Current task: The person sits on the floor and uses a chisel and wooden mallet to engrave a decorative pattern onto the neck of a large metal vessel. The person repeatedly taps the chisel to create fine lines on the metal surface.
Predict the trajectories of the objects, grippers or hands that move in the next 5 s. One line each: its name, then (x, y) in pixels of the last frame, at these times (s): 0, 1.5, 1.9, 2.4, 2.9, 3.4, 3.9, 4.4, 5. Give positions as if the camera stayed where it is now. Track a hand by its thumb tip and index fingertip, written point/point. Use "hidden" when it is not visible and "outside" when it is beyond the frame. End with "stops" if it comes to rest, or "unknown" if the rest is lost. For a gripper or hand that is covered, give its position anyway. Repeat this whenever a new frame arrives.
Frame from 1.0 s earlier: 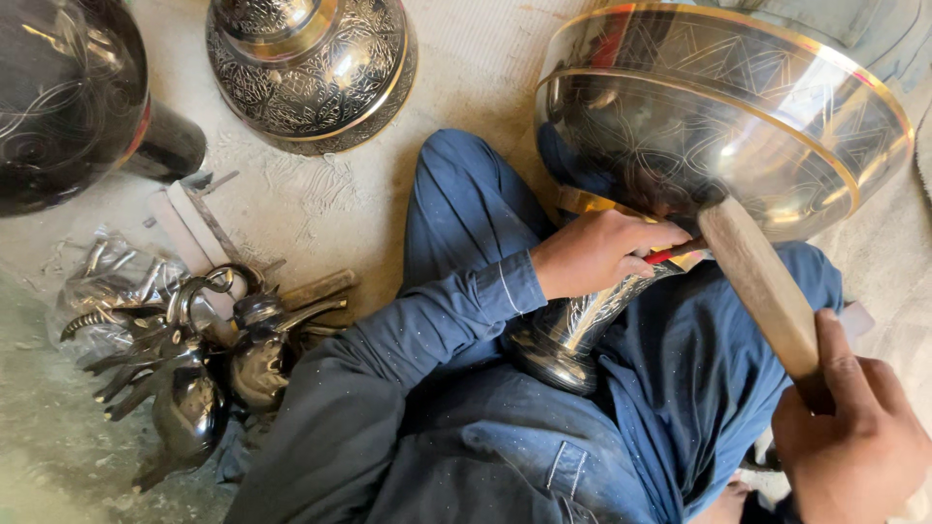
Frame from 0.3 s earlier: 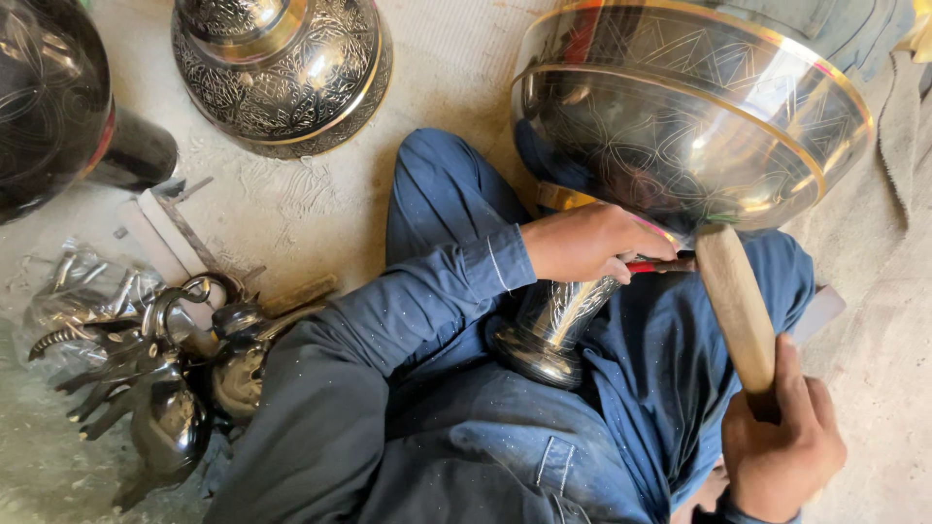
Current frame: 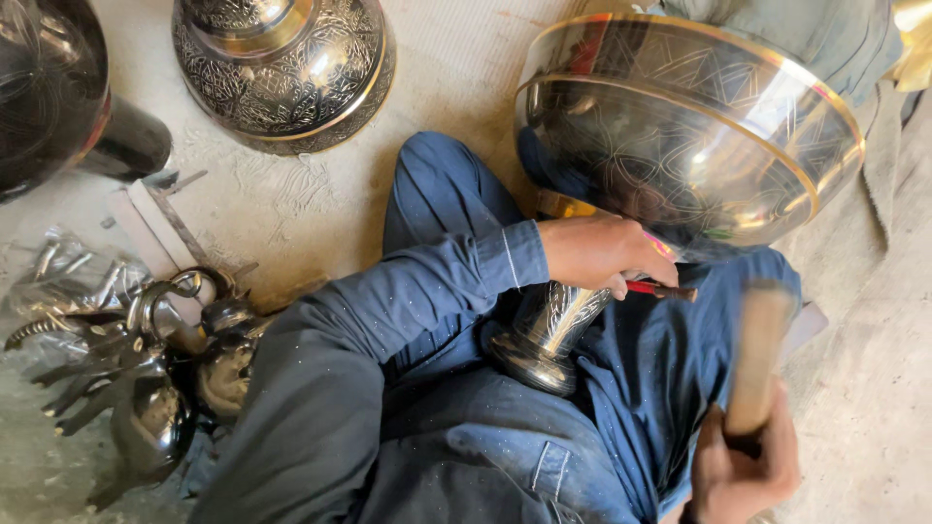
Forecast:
wooden mallet stick: (756, 364) (723, 245) (669, 210) (720, 229) (756, 262) (785, 300) (826, 306) (761, 304) (707, 254)
small red-handled chisel: (652, 290) (619, 244) (580, 244) (606, 242) (628, 244) (634, 250) (636, 256) (615, 249) (612, 246)
left hand: (618, 301)/(670, 285) (616, 265)/(627, 217) (597, 261)/(574, 249) (613, 262)/(609, 225) (619, 267)/(639, 221) (621, 266)/(650, 229) (618, 274)/(655, 240) (616, 271)/(626, 229) (614, 266)/(619, 227)
right hand: (721, 407)/(757, 392) (805, 332)/(792, 264) (801, 288)/(750, 218) (844, 329)/(808, 261) (818, 353)/(833, 293) (791, 373)/(827, 321) (773, 370)/(809, 332) (752, 362)/(790, 321) (798, 335)/(803, 262)

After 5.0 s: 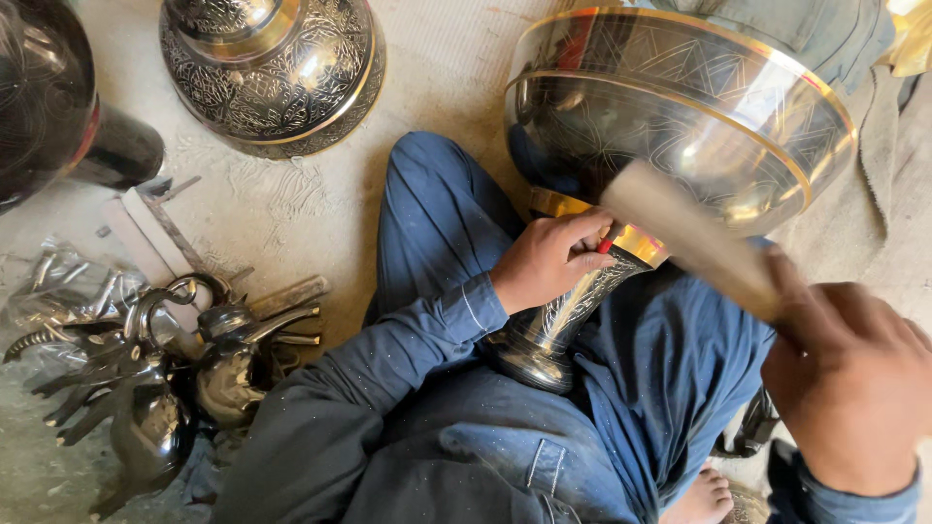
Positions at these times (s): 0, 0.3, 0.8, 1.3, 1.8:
wooden mallet stick: (702, 247) (702, 237) (670, 238) (640, 270) (683, 261)
small red-handled chisel: (607, 242) (605, 242) (588, 248) stops
left hand: (610, 261)/(614, 222) (611, 262)/(611, 221) (601, 264)/(588, 242) (579, 270)/(569, 249) (604, 270)/(598, 240)
right hand: (795, 327)/(798, 253) (800, 321)/(783, 250) (787, 316)/(756, 255) (752, 303)/(714, 261) (796, 346)/(772, 288)

